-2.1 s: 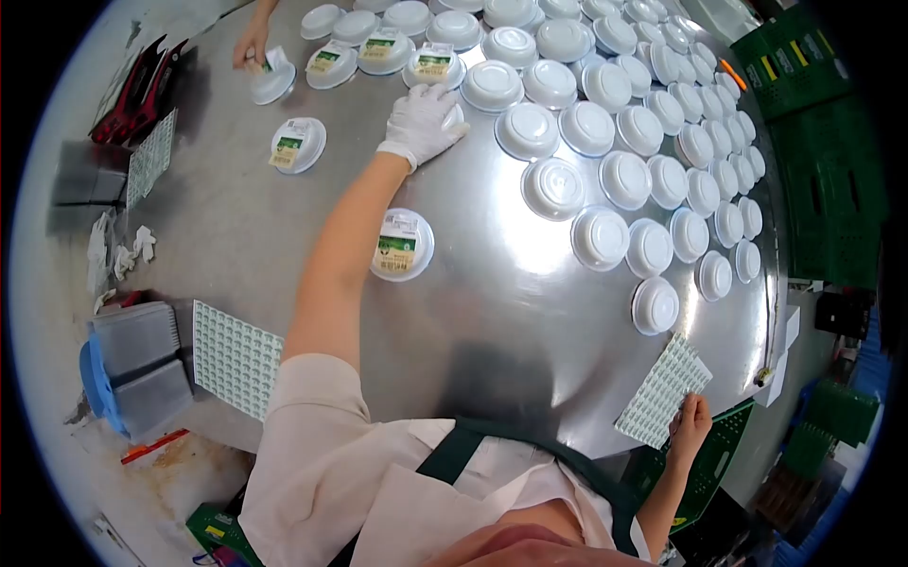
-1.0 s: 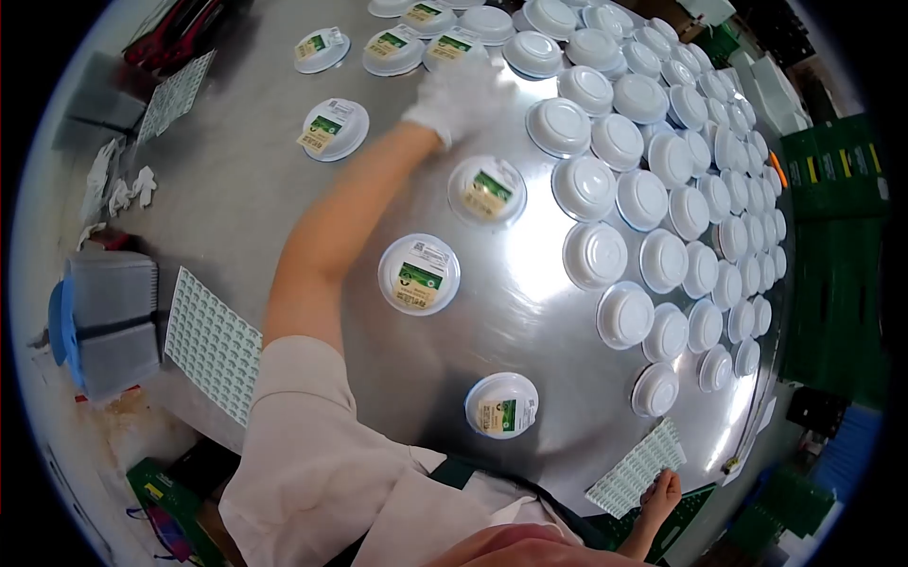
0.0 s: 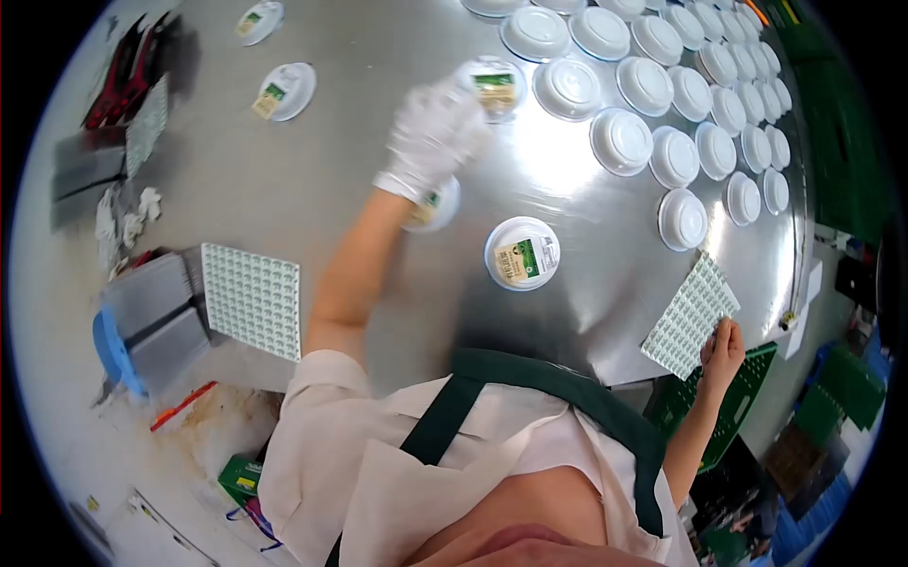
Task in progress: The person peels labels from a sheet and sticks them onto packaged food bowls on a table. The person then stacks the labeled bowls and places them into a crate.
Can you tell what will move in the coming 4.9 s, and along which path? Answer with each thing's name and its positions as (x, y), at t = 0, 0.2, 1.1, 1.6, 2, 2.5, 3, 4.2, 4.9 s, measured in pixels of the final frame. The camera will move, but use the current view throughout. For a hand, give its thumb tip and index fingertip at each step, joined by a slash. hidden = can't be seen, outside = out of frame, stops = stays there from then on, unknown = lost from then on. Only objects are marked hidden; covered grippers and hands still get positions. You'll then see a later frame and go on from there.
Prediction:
white bowl with blue lid: (430, 201) (454, 269) stops
white bowl with blue lid: (522, 254) (522, 254) (522, 254) (522, 254) (522, 254) (522, 254) (522, 254) (556, 307) (582, 378)
white bowl with blue lid: (511, 164) (527, 191) stops
white bowl with blue lid: outside outside (571, 285) (623, 314) (642, 350) (626, 338) (631, 342) (636, 355) (636, 355)
left hand: (485, 134)/(479, 96) (419, 88)/(403, 58) (524, 284)/(577, 234) (618, 329)/(612, 306) (600, 359)/(620, 348) (593, 359)/(618, 328) (602, 365)/(632, 361) (569, 316)/(585, 301) (613, 366)/(599, 358)
right hand: (725, 320)/(716, 329) (727, 344)/(717, 349) (668, 351)/(653, 359) (663, 362)/(651, 367) (645, 345)/(648, 351) (643, 334)/(656, 345) (632, 340)/(624, 347) (650, 369)/(647, 364) (621, 393)/(631, 383)

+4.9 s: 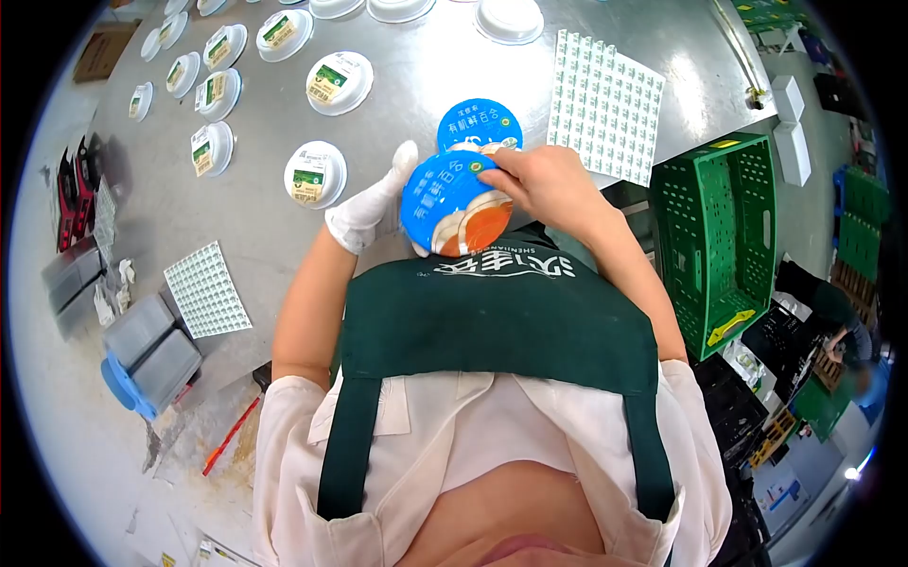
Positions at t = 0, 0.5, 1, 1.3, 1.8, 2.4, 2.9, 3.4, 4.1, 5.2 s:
white bowl with blue lid: (315, 174) (315, 174) (315, 174) (315, 174) (315, 174) (466, 148) (488, 143) (487, 134) (485, 135) (503, 134)
white bowl with blue lid: (457, 204) (487, 140) (481, 137) (480, 138) (467, 142) hidden hidden hidden hidden hidden
white bowl with blue lid: (339, 82) (339, 82) (339, 82) (339, 82) (339, 82) (339, 82) (339, 82) (339, 82) (339, 82) (442, 92)
left hand: (413, 145)/(454, 170) (477, 138)/(443, 90) (488, 179)/(506, 160) (493, 178)/(502, 162) (380, 162)/(374, 134) (424, 101)/(451, 124) (473, 142)/(460, 110) (490, 181)/(497, 149) (494, 175)/(506, 162) (399, 47)/(449, 48)
right hand: (482, 185)/(502, 175) (543, 142)/(546, 144) (508, 151)/(514, 150) (515, 145)/(544, 134) (569, 123)/(567, 127) (545, 149)/(548, 155) (521, 151)/(533, 161) (530, 146)/(530, 122) (531, 130)/(558, 112) (608, 152)/(612, 148)

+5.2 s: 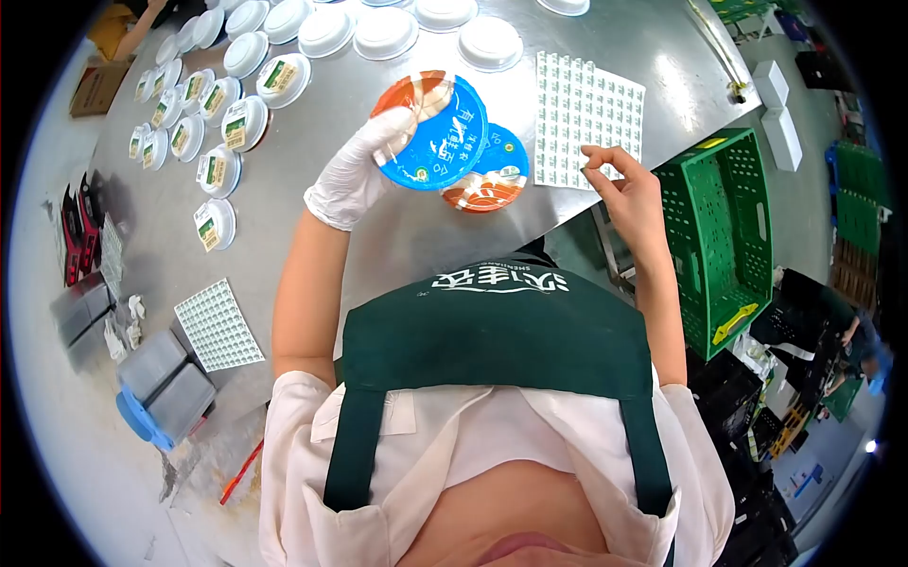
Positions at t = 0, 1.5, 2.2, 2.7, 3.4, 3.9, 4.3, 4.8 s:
white bowl with blue lid: (428, 130) (479, 171) (482, 172) (481, 167) (485, 160) (485, 160) (485, 160) hidden
white bowl with blue lid: (214, 224) (214, 224) (214, 224) (214, 224) (209, 227) (255, 220) (438, 218) (496, 164)
left hand: (383, 95)/(430, 89) (470, 205)/(480, 192) (470, 208)/(476, 198) (473, 209)/(479, 196) (232, 213)/(204, 201) (222, 238)/(243, 204) (437, 215)/(428, 156) (470, 192)/(454, 214)
right hand: (591, 172)/(594, 168) (526, 177)/(528, 166) (512, 183)/(512, 161) (515, 166)/(520, 157) (610, 155)/(598, 151) (574, 165)/(561, 146) (474, 207)/(470, 169) (494, 91)/(500, 80)

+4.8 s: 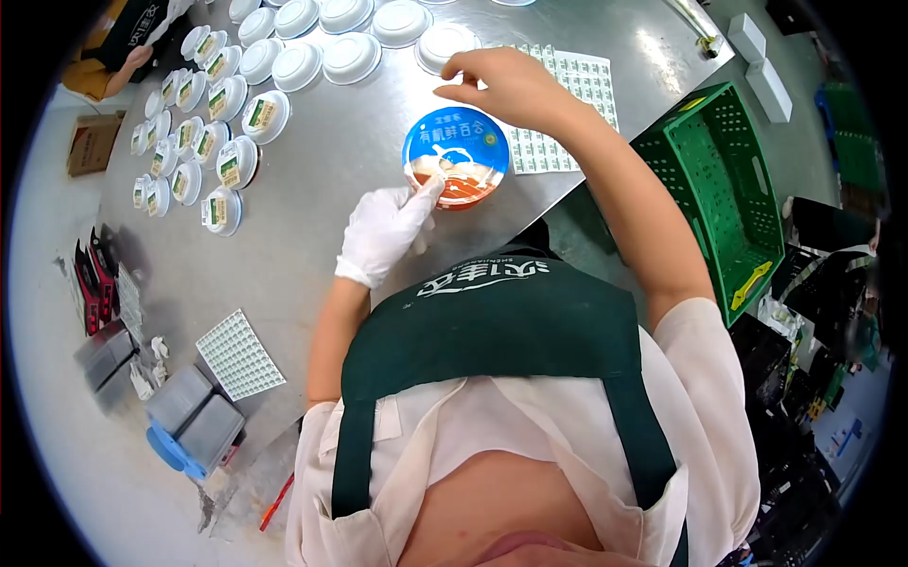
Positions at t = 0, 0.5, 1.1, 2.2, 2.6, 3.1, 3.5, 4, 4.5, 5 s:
sheet of small green labels: (567, 109) (567, 109) (567, 109) (567, 109) (567, 109) (567, 109) (554, 112) (553, 90) (614, 89) (610, 87)
white bowl with blue lid: (237, 162) (237, 162) (237, 162) (237, 162) (237, 162) (241, 162) (306, 193) (313, 191) (320, 190) (320, 190)
left hand: (440, 189)/(430, 213) (448, 199)/(457, 183) (459, 200)/(471, 171) (468, 205)/(476, 187) (296, 144)/(283, 127) (258, 149)/(239, 133) (331, 198)/(301, 172) (475, 51)/outside (613, 32)/(614, 31) (616, 38)/(603, 20)
right hand: (445, 91)/(452, 80) (495, 142)/(459, 106) (519, 117)/(518, 86) (474, 148)/(493, 116) (505, 126)/(506, 111) (610, 162)/(618, 153) (564, 67)/(563, 52) (587, 67)/(571, 48) (610, 30)/(614, 5) (608, 22)/(615, 19)

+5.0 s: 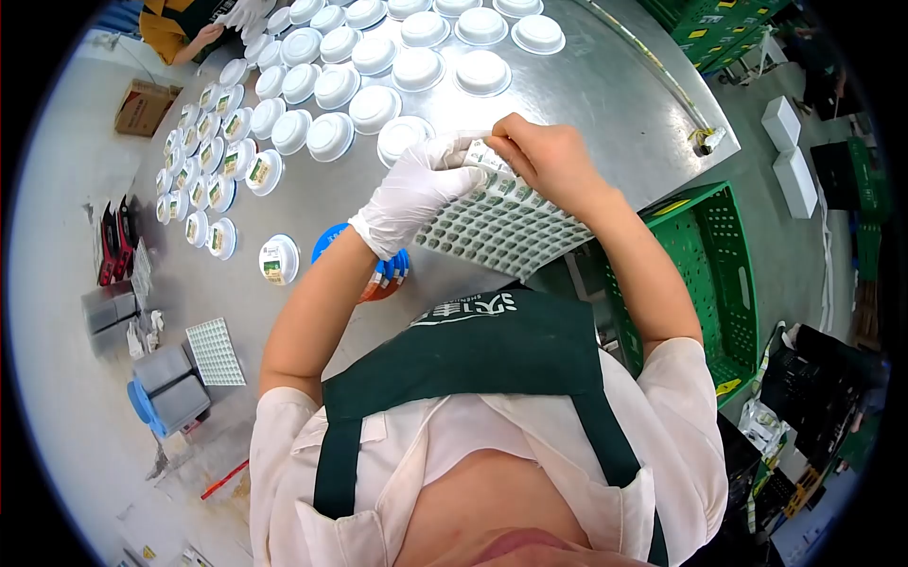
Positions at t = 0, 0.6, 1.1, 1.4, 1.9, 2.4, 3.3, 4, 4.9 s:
sheet of small green labels: (499, 213) (528, 193) (541, 198) (522, 208) (494, 214) stops
white bowl with blue lid: (278, 259) (278, 259) (278, 259) (278, 259) (267, 263) (246, 247) (325, 255) (329, 264) (353, 259)
strip of small green labels: hidden hidden (555, 125) (570, 144) (519, 204) (454, 248) (367, 312) (350, 274) (399, 268)
left hand: (484, 170)/(493, 142) (496, 142)/(510, 136) (502, 134)/(512, 136) (501, 133)/(511, 130) (267, 227)/(258, 208) (218, 248)/(234, 221) (293, 254)/(294, 230) (310, 293)/(301, 275) (351, 311)/(336, 291)
right hand: (486, 148)/(502, 141) (508, 142)/(520, 136) (549, 109)/(556, 111) (565, 120)/(566, 130) (505, 172)/(506, 181) (436, 215)/(442, 223) (351, 297)/(357, 305) (360, 256)/(376, 267) (375, 243)/(401, 250)

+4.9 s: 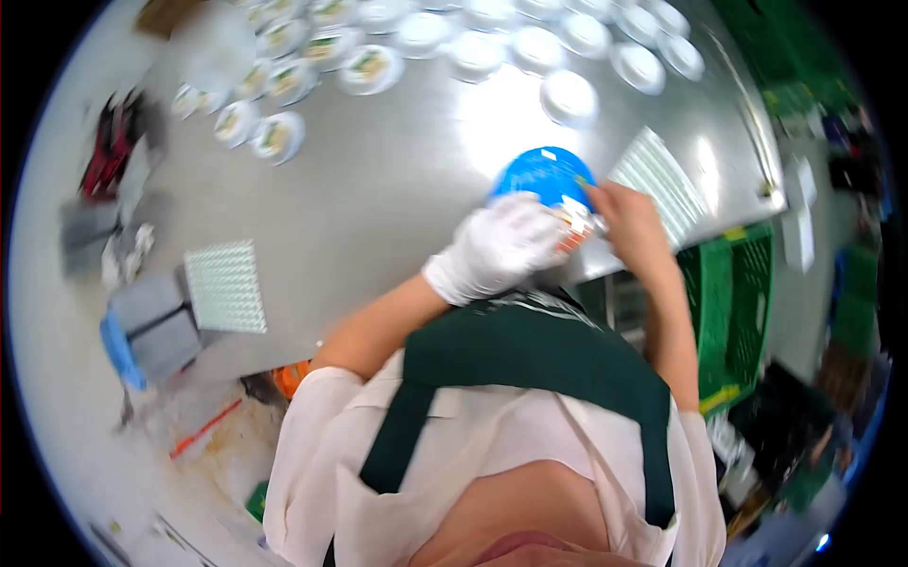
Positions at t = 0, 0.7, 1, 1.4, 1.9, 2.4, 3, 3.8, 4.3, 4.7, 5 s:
sheet of small green labels: (657, 184) (657, 184) (657, 184) (657, 184) (657, 184) (657, 184) (657, 184) (660, 204) (640, 204) (640, 204) (664, 206)
white bowl with blue lid: (278, 136) (282, 133) (312, 126) (526, 141) (552, 186) (556, 188) (549, 181) (558, 184) (558, 184) (558, 184) (564, 199)
strip of small green labels: (602, 224) (675, 242) (677, 248) (616, 232) (625, 239) (617, 199) hidden hidden hidden hidden hidden
left hand: (557, 258)/(564, 231) (293, 117)/(281, 109) (284, 106)/(315, 101) (443, 73)/(511, 81) (546, 152)/(548, 118) (538, 154)/(536, 102) (552, 229)/(580, 205) (545, 194)/(573, 157) (555, 125)/(589, 93) (519, 152)/(543, 120) (539, 191)/(544, 134)
right hand: (589, 191)/(599, 206) (695, 204)/(671, 222) (696, 209)/(670, 226) (624, 172)/(599, 200) (610, 194)/(608, 215) (630, 177)/(625, 175) (592, 197)/(610, 179) (695, 164)/(683, 175) (658, 142)/(657, 140) (658, 153)/(659, 150) (656, 172)/(658, 176)

